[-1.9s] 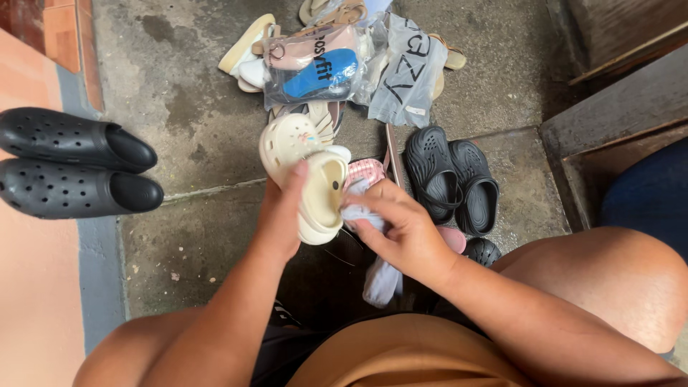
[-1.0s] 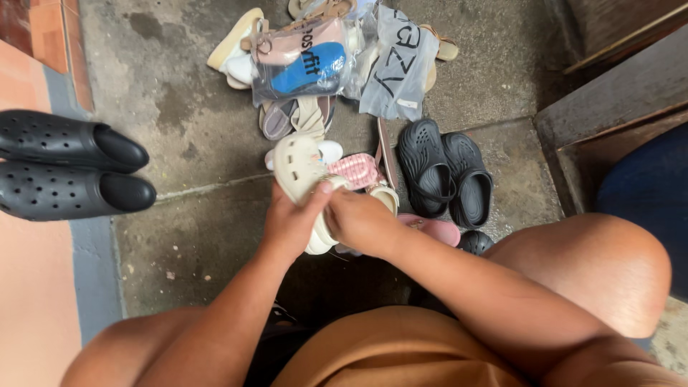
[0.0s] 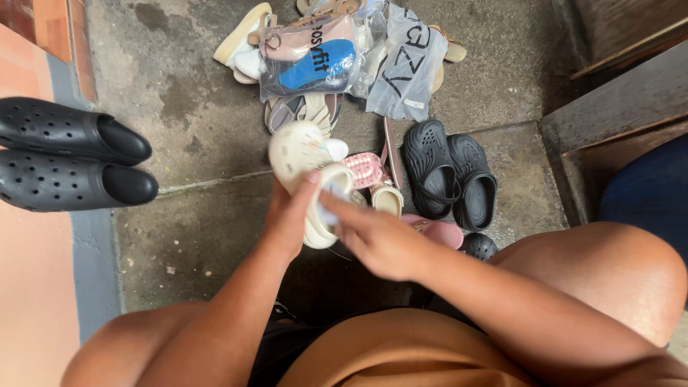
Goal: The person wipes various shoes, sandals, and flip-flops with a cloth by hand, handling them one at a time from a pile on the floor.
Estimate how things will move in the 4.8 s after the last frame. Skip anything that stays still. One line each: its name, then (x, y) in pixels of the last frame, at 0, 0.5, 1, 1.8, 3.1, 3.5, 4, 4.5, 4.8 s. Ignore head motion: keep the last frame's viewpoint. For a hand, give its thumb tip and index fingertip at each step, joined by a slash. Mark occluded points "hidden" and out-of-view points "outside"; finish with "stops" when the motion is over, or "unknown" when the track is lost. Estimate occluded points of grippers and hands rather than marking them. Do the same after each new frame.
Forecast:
cream clog with chain and small colorful charms: (310, 181) (304, 178) (326, 186) (281, 165) (276, 169) (267, 158) (258, 145) (126, 118) (146, 222)
pale lavender wiping cloth: (331, 204) (319, 216) (348, 209) (384, 201) (345, 203) (332, 211) (335, 217) (281, 200) (245, 215)
left hand: (312, 176)/(303, 156) (298, 185)/(315, 155) (345, 197)/(326, 162) (238, 133)/(292, 131) (256, 153)/(278, 155) (239, 150)/(266, 144) (227, 157)/(252, 126) (72, 106)/(146, 83) (108, 246)/(152, 201)
right hand: (346, 233)/(323, 195) (351, 256)/(309, 227) (345, 224)/(347, 220) (397, 166)/(389, 166) (366, 225)/(335, 197) (355, 227)/(318, 204) (343, 193)/(331, 188) (277, 178)/(268, 176) (221, 195)/(230, 204)

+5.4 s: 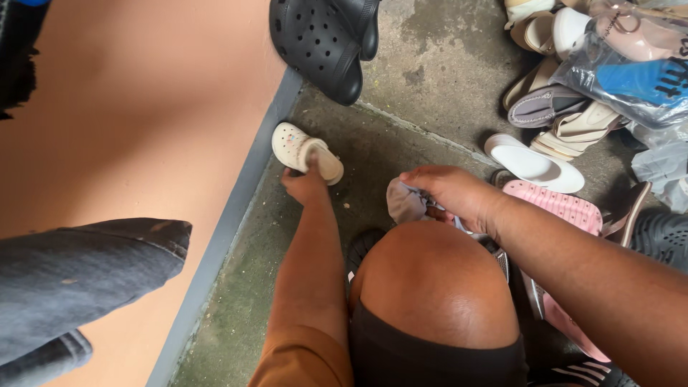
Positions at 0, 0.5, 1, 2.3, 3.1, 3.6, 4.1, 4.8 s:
cream clog with chain and small colorful charms: (305, 153) (300, 156) (339, 183) stops
cream clog with gold chain and pink charm: (577, 320) (577, 320) (577, 320) (577, 320) (577, 320) (577, 320) (577, 320) (606, 326)
pale lavender wiping cloth: (411, 201) (453, 210) (528, 261) (586, 336) (592, 370) (574, 368) outside outside
clear easyfit bag with pink and blue footwear: (634, 62) (634, 62) (634, 62) (634, 62) outside outside outside outside
left hand: (314, 154)/(289, 168) (311, 154)/(275, 169) (545, 223)/(542, 206) (547, 243)/(555, 214) outside (645, 270)/(623, 226) (559, 290)/(577, 268) (616, 316)/(604, 302)
right hand: (403, 176)/(402, 188) (459, 186)/(445, 187) (567, 212)/(553, 226) (603, 321)/(604, 309) (606, 346)/(591, 341) (579, 350)/(569, 343) (553, 382)/outside outside

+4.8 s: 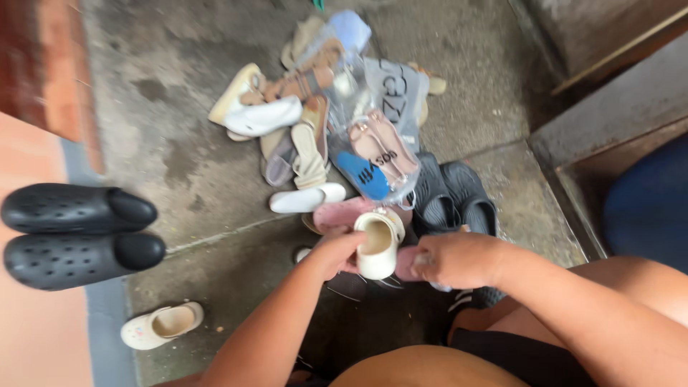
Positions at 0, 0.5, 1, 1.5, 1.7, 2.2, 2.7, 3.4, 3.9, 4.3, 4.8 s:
cream clog with gold chain and pink charm: (377, 242) (308, 226) (307, 228) (296, 225) (299, 224) (314, 212) (295, 199) (301, 198) (267, 214) (257, 213) (235, 208)
pale lavender wiping cloth: (432, 269) (344, 289) (411, 256) (333, 274) (341, 302) (367, 282) (350, 298) (355, 270) (346, 250) (327, 248) (345, 235)
left hand: (366, 235)/(369, 228) (286, 222)/(319, 212) (289, 223)/(307, 212) (298, 227)/(282, 214) (294, 228)/(280, 214) (295, 210)/(303, 197) (280, 204)/(285, 185) (299, 204)/(276, 183) (262, 203)/(274, 190) (237, 204)/(271, 179) (254, 204)/(229, 189)
right hand: (414, 270)/(423, 261) (326, 258)/(326, 226) (344, 277)/(318, 251) (340, 278)/(319, 252) (342, 269)/(320, 250) (328, 245)/(318, 227) (328, 248)/(317, 232) (347, 224)/(331, 219) (347, 255)/(341, 241) (338, 262)/(327, 252) (350, 238)/(347, 234)

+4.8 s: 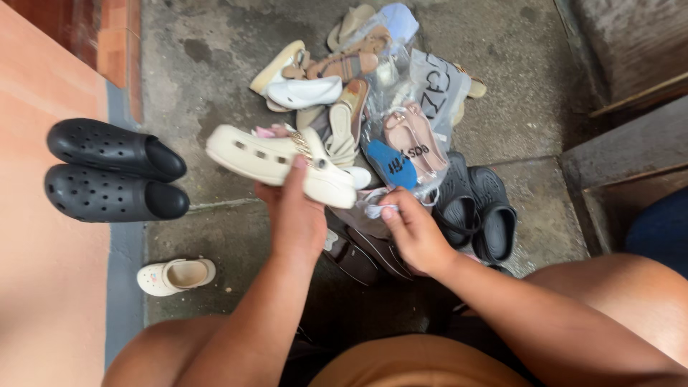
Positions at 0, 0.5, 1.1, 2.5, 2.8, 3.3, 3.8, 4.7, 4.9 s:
cream clog with gold chain and pink charm: (282, 163) (322, 177) (323, 182) (327, 183) (331, 184) (312, 180) (307, 175) (324, 178) (323, 179)
pale lavender wiping cloth: (377, 207) (383, 197) (373, 206) (376, 201) (385, 198) (393, 200) (375, 192) (391, 219) (449, 210)
left hand: (300, 162)/(274, 147) (340, 194)/(302, 157) (349, 200)/(301, 170) (355, 202)/(311, 160) (366, 202)/(322, 157) (325, 190)/(288, 167) (287, 177)/(323, 154) (288, 169)/(328, 144) (289, 174)/(338, 155)
right hand: (382, 211)/(380, 206) (373, 214)/(385, 186) (365, 205)/(372, 192) (376, 210)/(372, 190) (378, 205)/(376, 188) (392, 186)/(392, 182) (383, 206)/(386, 192) (371, 243)/(375, 228) (378, 217)/(381, 199)

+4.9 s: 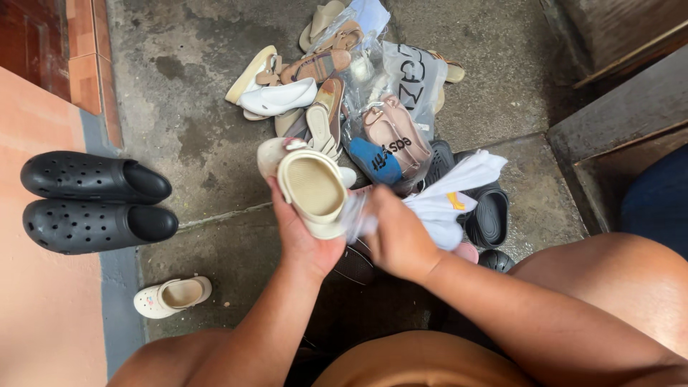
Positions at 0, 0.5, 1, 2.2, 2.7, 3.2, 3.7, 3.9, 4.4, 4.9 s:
cream clog with gold chain and pink charm: (304, 185) (297, 183) (324, 180) (345, 208) (345, 216) (338, 215) (334, 197) (327, 190) (334, 190) (330, 193)
pale lavender wiping cloth: (432, 206) (346, 246) (401, 196) hidden (393, 280) (364, 250) (378, 208) (365, 231) (367, 196) (381, 197)
left hand: (270, 183)/(318, 159) (265, 187)/(310, 162) (317, 188)/(336, 181) (342, 202)/(347, 210) (338, 192)/(339, 200) (326, 199)/(347, 205) (329, 203)/(338, 173) (324, 197)/(331, 164) (339, 207)/(315, 164) (326, 207)/(332, 182)
right hand: (362, 218)/(363, 200) (352, 247)/(350, 232) (362, 238)/(357, 227) (373, 247)/(368, 238) (373, 238)/(360, 222) (374, 248)/(353, 225) (367, 215)/(371, 200) (366, 225)/(364, 211) (364, 212)/(370, 202) (373, 190)/(371, 184)

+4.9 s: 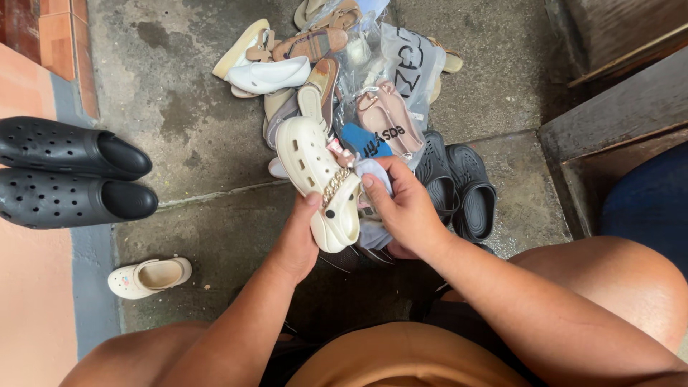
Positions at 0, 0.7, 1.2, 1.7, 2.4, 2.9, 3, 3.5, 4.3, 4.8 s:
cream clog with gold chain and pink charm: (319, 183) (312, 190) (314, 180) (333, 190) (338, 181) (342, 186) (342, 186) (352, 193) (350, 203) (368, 192)
pale lavender wiping cloth: (373, 188) (367, 214) (344, 234) (358, 174) (375, 207) (383, 163) (383, 164) (345, 197) (372, 184) (371, 197)
left hand: (315, 197)/(322, 171) (272, 183)/(323, 170) (297, 188)/(331, 177) (336, 203)/(346, 190) (339, 203)/(328, 175) (339, 202)/(328, 174) (335, 207)/(323, 168) (333, 220)/(333, 168) (322, 202)/(313, 153) (330, 202)/(320, 153)
right hand: (365, 180)/(363, 174) (361, 214)/(364, 207) (354, 239)/(345, 223) (365, 179)/(366, 170) (379, 172)/(384, 167) (374, 162)/(377, 143) (377, 163)/(381, 149) (361, 195)/(357, 184) (360, 175)/(369, 167) (344, 205)/(351, 198)

